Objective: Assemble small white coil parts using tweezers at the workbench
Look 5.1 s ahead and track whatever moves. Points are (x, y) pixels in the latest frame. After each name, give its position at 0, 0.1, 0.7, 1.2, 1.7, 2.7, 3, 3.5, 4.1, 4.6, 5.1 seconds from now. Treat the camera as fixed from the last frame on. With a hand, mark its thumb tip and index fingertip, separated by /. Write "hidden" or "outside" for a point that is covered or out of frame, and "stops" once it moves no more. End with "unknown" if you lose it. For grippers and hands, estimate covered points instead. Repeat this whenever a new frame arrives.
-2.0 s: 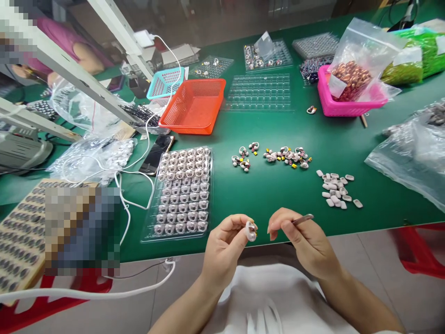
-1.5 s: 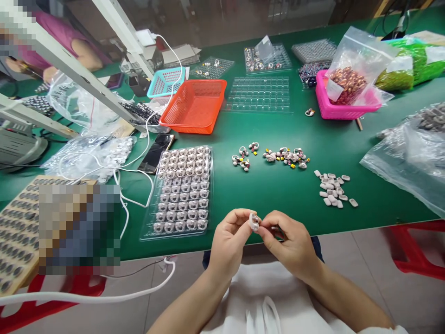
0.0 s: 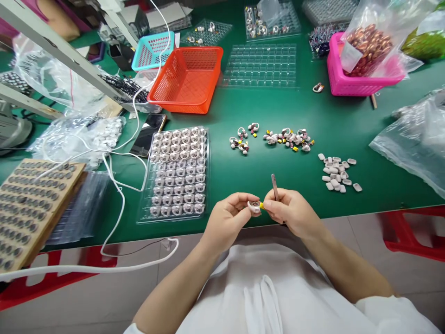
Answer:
metal tweezers: (276, 193) (276, 195) (268, 201) (266, 199) (275, 202) (275, 201) (272, 199) (272, 200) (281, 197) (306, 206) (296, 206)
white C-shaped earbud part: (254, 208) (254, 208) (251, 220) (253, 221) (251, 212) (255, 212) (255, 212) (256, 212) (257, 211) (250, 214) (251, 213)
left hand: (259, 207)/(259, 202) (255, 206)/(258, 202) (247, 215)/(260, 211) (250, 219)/(265, 211) (249, 211)/(255, 201) (250, 212)/(259, 203) (250, 214)/(259, 202) (253, 210)/(254, 204) (259, 212)/(257, 209) (247, 213)/(251, 211) (248, 213)/(251, 208)
right hand: (262, 201)/(268, 209) (262, 202)/(268, 211) (261, 207)/(259, 220) (262, 218)/(261, 220) (259, 210)/(258, 214) (258, 208)/(261, 213) (257, 208)/(260, 208) (257, 210)/(258, 209) (272, 201)/(262, 206) (299, 211)/(290, 203) (288, 209)/(281, 205)

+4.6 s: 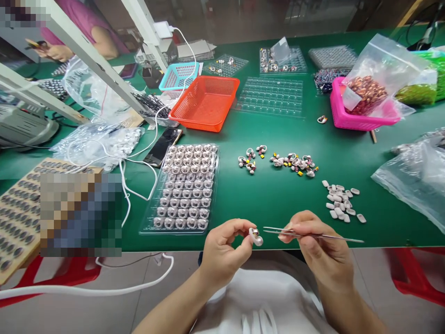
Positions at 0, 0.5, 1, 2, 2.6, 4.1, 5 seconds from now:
metal tweezers: (313, 235) (302, 233) (295, 226) (299, 234) (301, 236) (341, 185) (309, 224)
white C-shaped earbud part: (256, 237) (256, 236) (260, 249) (273, 250) (261, 240) (255, 218) (256, 215)
left hand: (252, 235)/(256, 233) (254, 235)/(257, 230) (261, 246)/(263, 241) (265, 245)/(271, 246) (257, 237)/(263, 240) (261, 217)/(258, 222) (263, 214)/(261, 219)
right hand: (306, 239)/(297, 230) (294, 236)/(288, 231) (293, 227)/(287, 230) (291, 236)/(278, 233) (297, 240)/(286, 234) (332, 191)/(330, 191) (294, 223)/(290, 222)

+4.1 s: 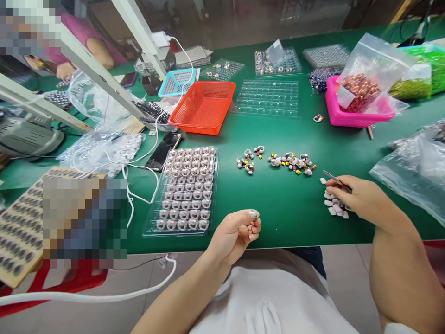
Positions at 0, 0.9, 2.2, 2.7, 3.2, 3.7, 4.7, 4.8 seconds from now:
metal tweezers: (338, 182) (306, 221) (288, 222) (297, 234) (294, 236) (285, 232) (278, 232) (279, 231)
white C-shaped earbud part: (252, 216) (254, 214) (265, 229) (268, 250) (268, 249) (261, 233) stops
small white oval cap: hidden (287, 218) (274, 226) (276, 224) (274, 230) (271, 226) (267, 236) (267, 237)
left hand: (259, 215)/(256, 221) (261, 212)/(259, 218) (267, 227)/(270, 225) (265, 247)/(269, 241) (263, 245)/(270, 239) (263, 230)/(264, 227) (265, 232)/(261, 230) (264, 233)/(261, 232)
right hand: (329, 188)/(328, 188) (291, 220)/(288, 220) (273, 229)/(274, 230) (277, 233)/(279, 232) (275, 237)/(275, 236) (277, 231)/(270, 226) (271, 238)/(266, 237) (271, 238)/(264, 236)

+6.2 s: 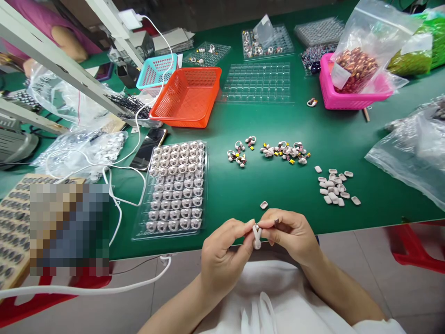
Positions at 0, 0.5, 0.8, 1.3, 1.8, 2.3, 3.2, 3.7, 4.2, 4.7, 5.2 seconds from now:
metal tweezers: (278, 224) (271, 222) (272, 222) (274, 223) (275, 233) (280, 231) (290, 228) (289, 232) (285, 246) (280, 261) (274, 281)
white C-shaped earbud part: (257, 236) (257, 236) (258, 234) (262, 235) (260, 241) (257, 246) (278, 241) (268, 239) (258, 229) (255, 242) (248, 253)
left hand: (252, 235)/(260, 226) (250, 235)/(264, 222) (247, 234)/(265, 220) (253, 237)/(266, 221) (254, 242)/(265, 229) (255, 240)/(258, 233) (289, 268)/(276, 217) (274, 257)/(269, 219) (252, 236)/(254, 234) (255, 235)/(254, 241) (254, 243)/(255, 248)
right hand: (260, 233)/(260, 231) (259, 232)/(257, 233) (260, 232)/(256, 231) (262, 230)/(259, 231) (263, 235)/(256, 238) (264, 244)/(256, 239) (275, 245)/(264, 246) (260, 239)/(260, 246) (257, 232)/(254, 225) (261, 244)/(247, 227) (254, 251)/(242, 239)

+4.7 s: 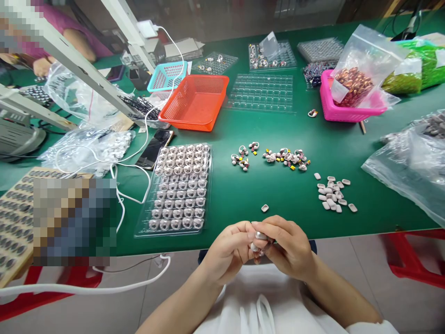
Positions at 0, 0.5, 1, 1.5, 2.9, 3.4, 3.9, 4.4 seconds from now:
metal tweezers: (281, 259) (276, 277) (252, 252) (257, 256) (281, 157) (282, 166) (283, 175) (284, 185)
white C-shaped earbud part: (257, 241) (251, 251) (209, 234) (188, 206) hidden hidden hidden hidden
small cluster of wired earbud parts: (243, 157) (243, 157) (243, 157) (243, 157) (243, 157) (247, 154) (249, 179) (241, 185)
larger cluster of wired earbud parts: (287, 159) (287, 159) (287, 159) (287, 159) (287, 159) (280, 158) (263, 180) (257, 186)
left hand: (258, 235)/(256, 241) (257, 242)/(257, 247) (211, 227)/(214, 230) (185, 202)/(188, 205) (261, 218)/(264, 205) (258, 173)/(238, 149) (252, 187)/(250, 166) (241, 211)/(240, 193)
right hand: (263, 243)/(251, 226) (257, 250)/(247, 236) (245, 247)/(229, 227) (252, 248)/(231, 243) (285, 161)/(279, 158) (282, 147)/(286, 143) (249, 166)/(249, 162) (275, 191)/(270, 185)

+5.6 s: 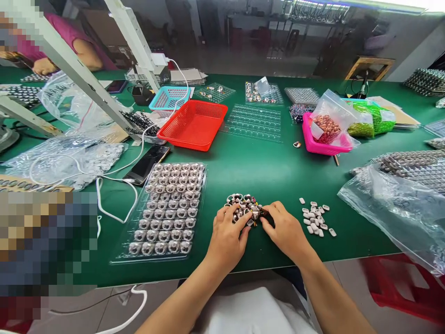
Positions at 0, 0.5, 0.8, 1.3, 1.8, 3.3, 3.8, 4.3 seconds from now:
metal tweezers: (264, 212) (280, 214) (276, 220) (268, 233) (270, 250) (268, 240) (267, 246) (263, 244)
white C-shaped earbud part: hidden (269, 214) (265, 222) (256, 237) (252, 251) (255, 248) (253, 249) (251, 246)
left hand: (245, 225)/(252, 213) (242, 225)/(249, 213) (254, 238)/(258, 217) (256, 240)/(256, 241) (252, 249)/(251, 252) (255, 250)/(255, 246) (252, 250)/(255, 248) (252, 249)/(248, 244)
right hand: (264, 216)/(262, 213) (274, 216)/(275, 221) (267, 227)/(269, 229) (259, 239)/(263, 244) (260, 255)/(249, 244) (260, 244)/(257, 246) (259, 246)/(254, 247) (254, 246)/(251, 245)

